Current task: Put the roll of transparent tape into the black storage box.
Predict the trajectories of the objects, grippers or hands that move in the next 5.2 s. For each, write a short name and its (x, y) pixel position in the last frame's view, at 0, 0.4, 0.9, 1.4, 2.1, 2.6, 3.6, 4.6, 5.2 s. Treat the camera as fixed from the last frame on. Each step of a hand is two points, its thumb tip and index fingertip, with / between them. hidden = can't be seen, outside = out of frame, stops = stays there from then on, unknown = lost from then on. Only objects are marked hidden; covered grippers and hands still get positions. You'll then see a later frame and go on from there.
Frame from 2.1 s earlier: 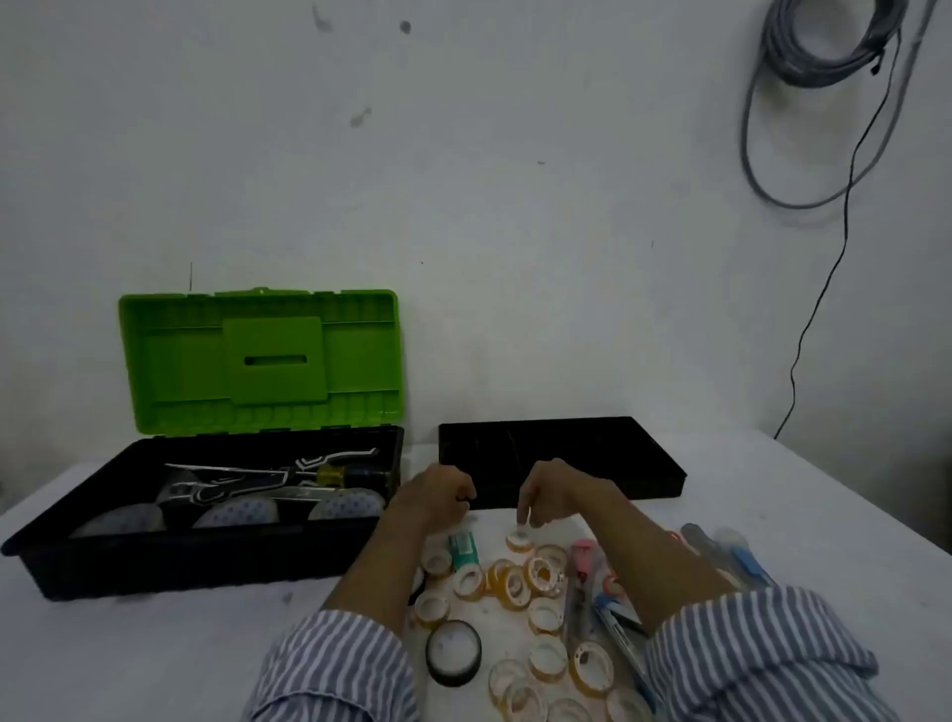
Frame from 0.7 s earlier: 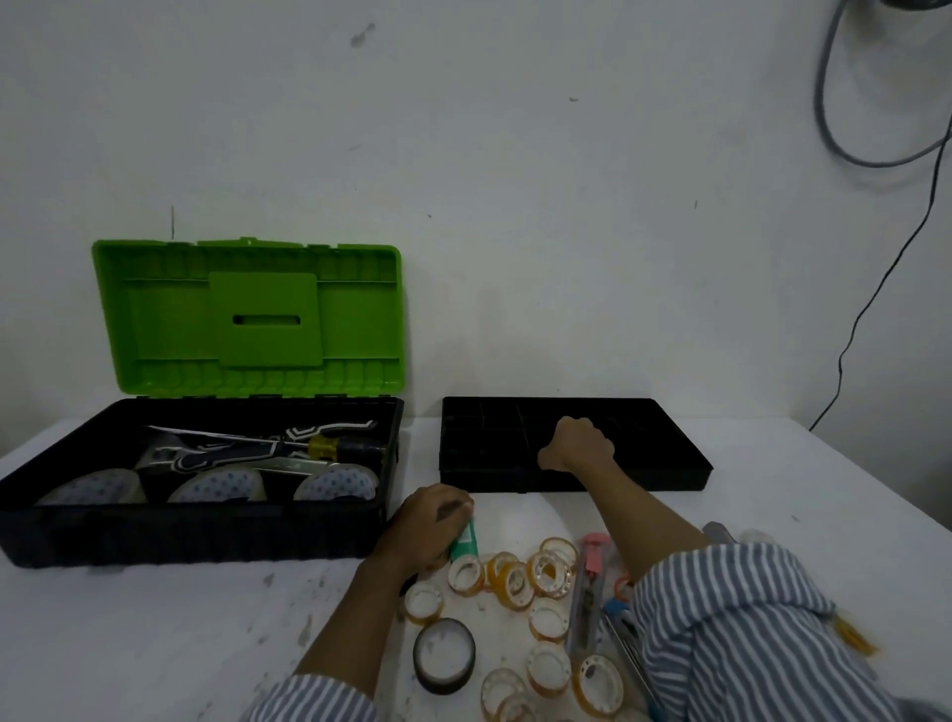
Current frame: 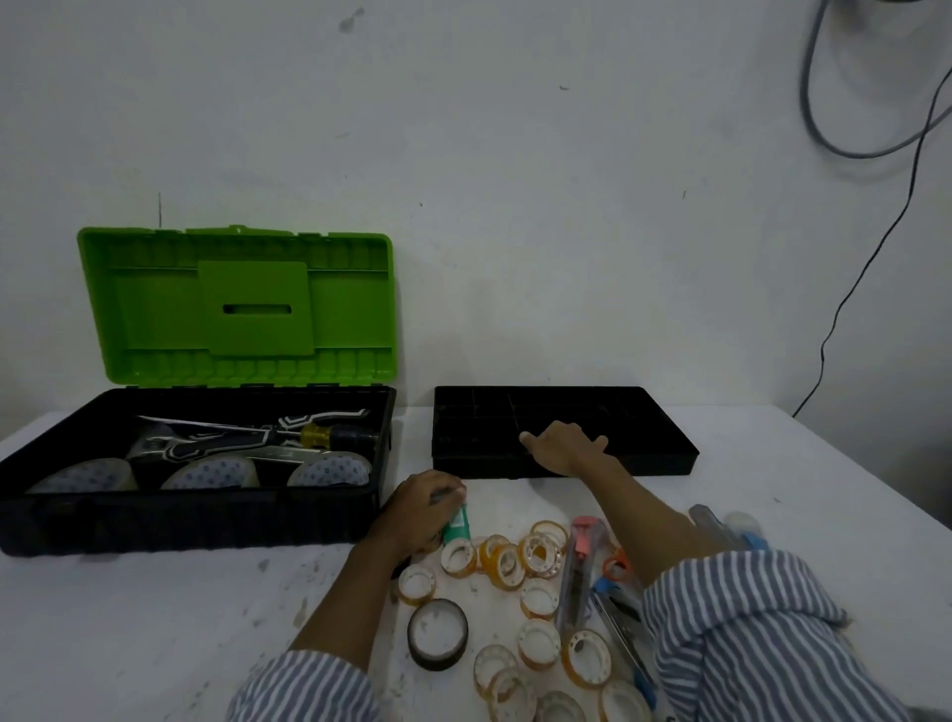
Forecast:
small transparent tape roll: (540, 554) (540, 554) (534, 513) (553, 438) (535, 447) stops
small transparent tape roll: (549, 536) (549, 536) (549, 536) (549, 536) (549, 536) (549, 536) (573, 440) (565, 454) (565, 454)
small transparent tape roll: (506, 566) (506, 566) (506, 566) (506, 566) (506, 566) (506, 566) (506, 566) (523, 518) (558, 439)
left hand: (461, 489)/(468, 489) (465, 496)/(467, 487) (467, 501)/(466, 485) (468, 501)/(467, 487) (468, 501)/(467, 488) (467, 502)/(466, 487) (472, 508)/(470, 498) (531, 542)/(535, 513) (561, 453)/(554, 429)
right hand: (524, 430)/(543, 456) (531, 488)/(524, 495) (538, 508)/(526, 505) (560, 432)/(569, 436) (543, 435)/(540, 438) (550, 436)/(556, 448) (585, 435)/(586, 438) (609, 432)/(605, 436) (615, 495)/(612, 492)

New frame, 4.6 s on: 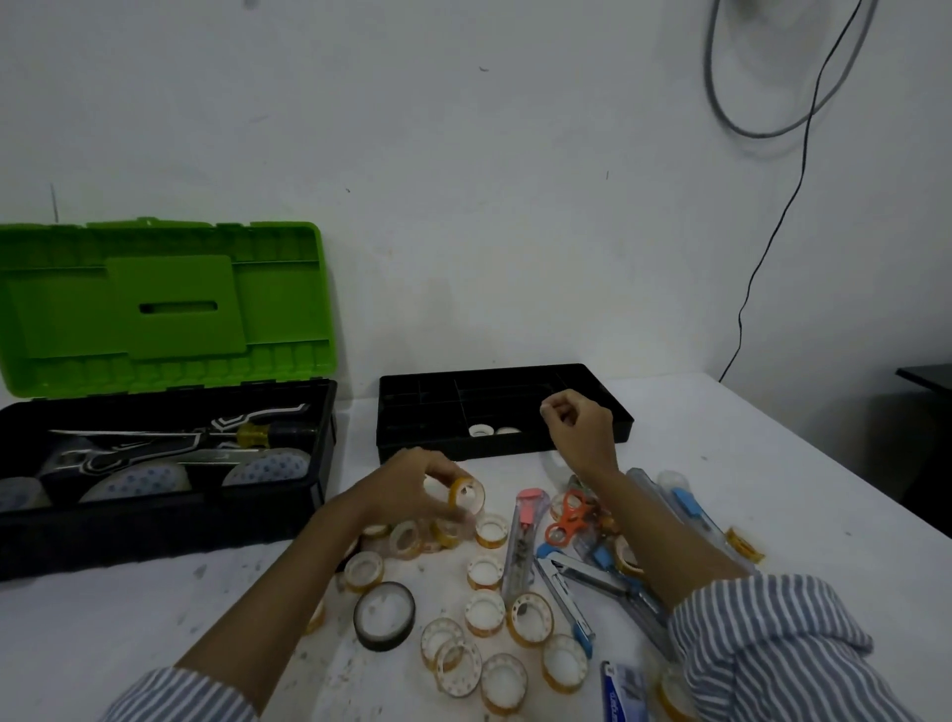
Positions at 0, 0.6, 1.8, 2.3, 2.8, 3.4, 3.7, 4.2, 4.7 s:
small transparent tape roll: (467, 496) (501, 419) (507, 427) stops
small transparent tape roll: (491, 530) (491, 530) (491, 530) (491, 530) (489, 532) (543, 409) (533, 416) (533, 427) (533, 427)
left hand: (474, 517)/(477, 490) (504, 431)/(496, 408) (488, 418)/(501, 414) (453, 458)/(457, 455) (457, 497)/(461, 475) (453, 495)/(460, 474) (455, 494)/(462, 474) (454, 494)/(461, 473) (442, 490)/(458, 476)
right hand: (548, 407)/(544, 411) (557, 466)/(555, 464) (551, 471)/(553, 468) (541, 464)/(540, 464) (486, 512)/(482, 516) (557, 396)/(554, 400) (544, 399)/(540, 403) (538, 397)/(550, 410) (479, 490)/(472, 489)

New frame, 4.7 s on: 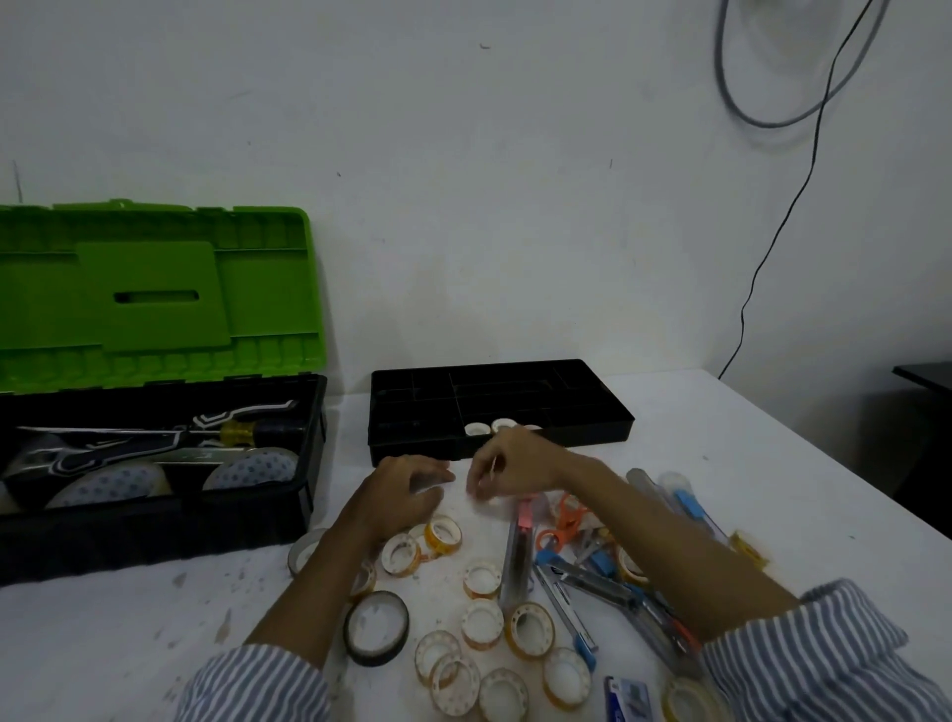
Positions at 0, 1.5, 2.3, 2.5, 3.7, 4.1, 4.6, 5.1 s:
small transparent tape roll: (443, 533) (528, 425) stops
small transparent tape roll: (400, 554) (400, 554) (400, 554) (403, 560) (477, 404) (478, 411) stops
left hand: (437, 492)/(454, 477) (418, 486)/(441, 475) (463, 534)/(456, 520) (439, 573)/(448, 535) (486, 397)/(476, 397) (471, 408)/(478, 407) (481, 421)/(469, 413) (441, 527)/(440, 494)
right hand: (476, 493)/(469, 491) (543, 418)/(538, 423) (523, 478)/(516, 478) stops

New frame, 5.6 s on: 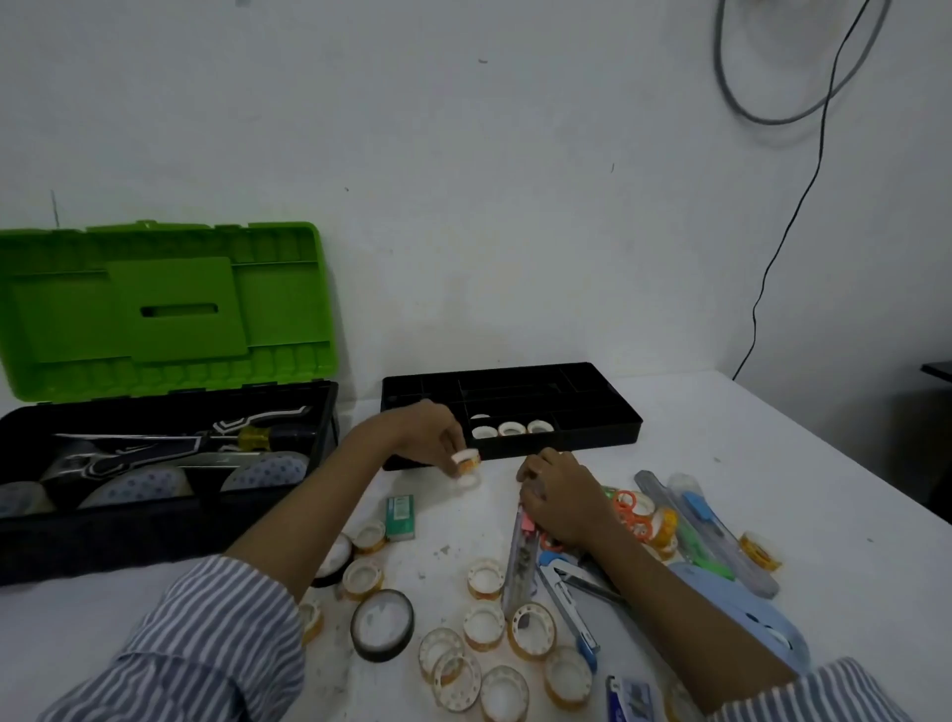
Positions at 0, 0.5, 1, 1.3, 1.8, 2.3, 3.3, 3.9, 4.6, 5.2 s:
small transparent tape roll: (467, 462) (479, 400) (479, 411) stops
small transparent tape roll: (485, 578) (485, 578) (485, 578) (485, 578) (485, 578) (485, 578) (487, 535) (518, 399) (508, 414) (508, 414)
left hand: (462, 474)/(463, 454) (478, 404)/(473, 386) (462, 403)/(484, 399) (459, 410)/(484, 408) (440, 419)/(464, 413) (463, 480)/(483, 474) (462, 491)/(475, 471) stops
right hand: (522, 481)/(522, 479) (519, 480)/(522, 475) (521, 482)/(520, 476) (521, 481)/(521, 475) (519, 479)/(524, 478) (524, 485)/(521, 488) (493, 512)/(491, 513) (533, 395)/(531, 401) (525, 390)/(524, 410) (580, 424)/(577, 428)

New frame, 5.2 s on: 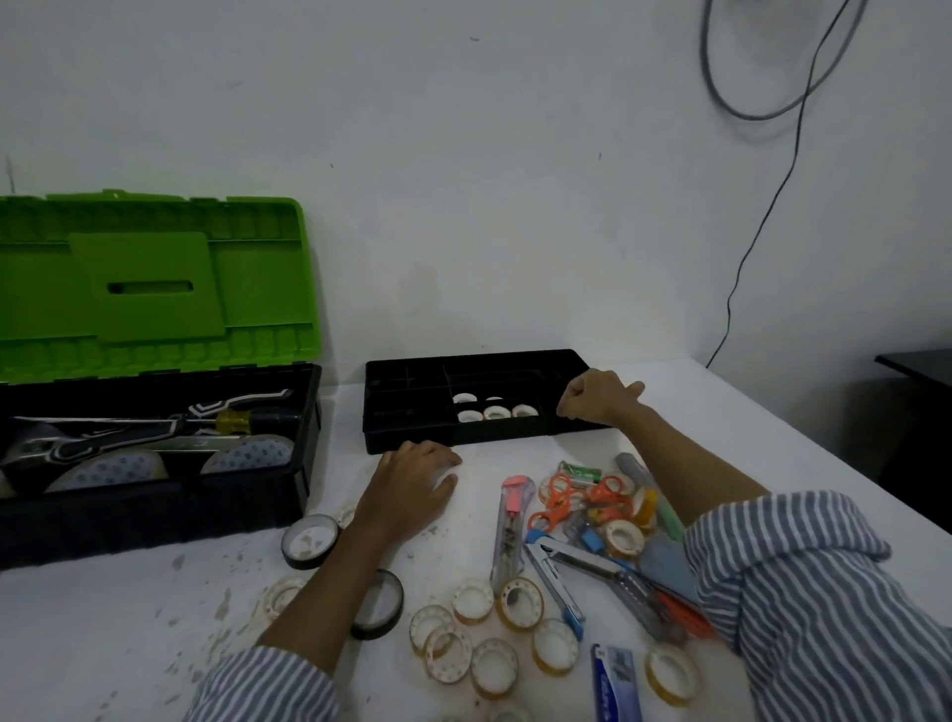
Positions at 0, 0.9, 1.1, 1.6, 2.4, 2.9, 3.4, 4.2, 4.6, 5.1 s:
small transparent tape roll: hidden (553, 491) (552, 491) (521, 399) (491, 394) stops
small transparent tape roll: hidden hidden hidden hidden hidden hidden (606, 449) (563, 401) (521, 381) (515, 396)
right hand: (564, 408)/(561, 412) (538, 475)/(543, 472) (539, 483)/(545, 476) (522, 397)/(520, 396) (519, 377)/(516, 386) (534, 372)/(527, 377) (600, 443)/(596, 441) (572, 398)/(572, 394) (540, 377)/(534, 379) (544, 378)/(543, 386)

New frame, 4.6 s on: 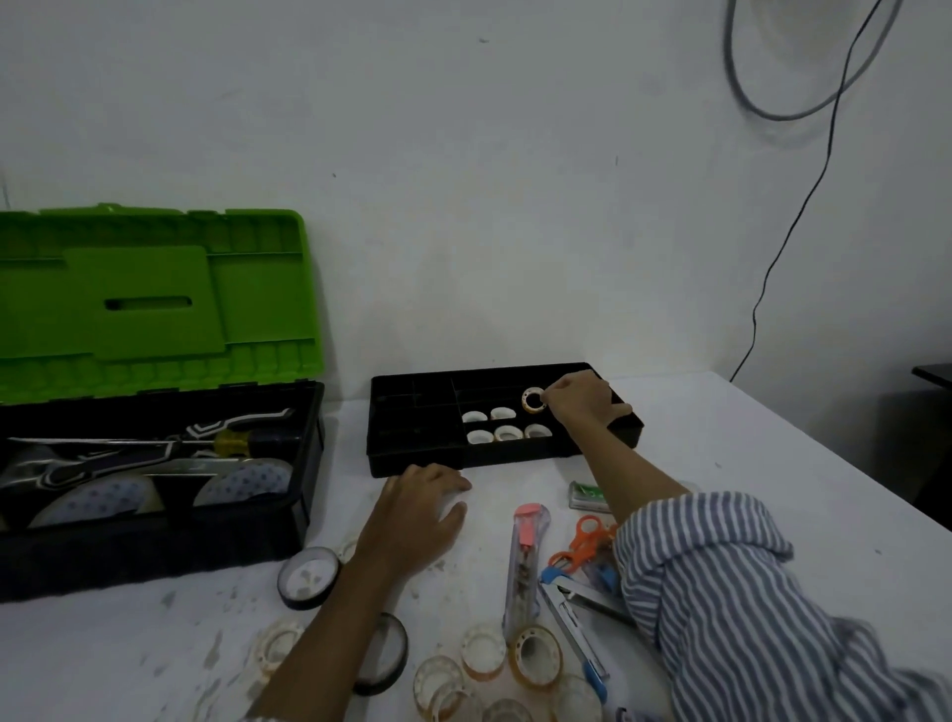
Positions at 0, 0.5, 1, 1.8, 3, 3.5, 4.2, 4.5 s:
small transparent tape roll: hidden hidden hidden (692, 527) (535, 400) (534, 412) (525, 412) (526, 413)
right hand: (554, 394)/(548, 397) (558, 396)/(558, 404) (563, 389)/(561, 395) (689, 521)/(677, 514) (550, 397)/(553, 399) (560, 396)/(554, 404) (536, 409)/(519, 406) (551, 407)/(540, 401)

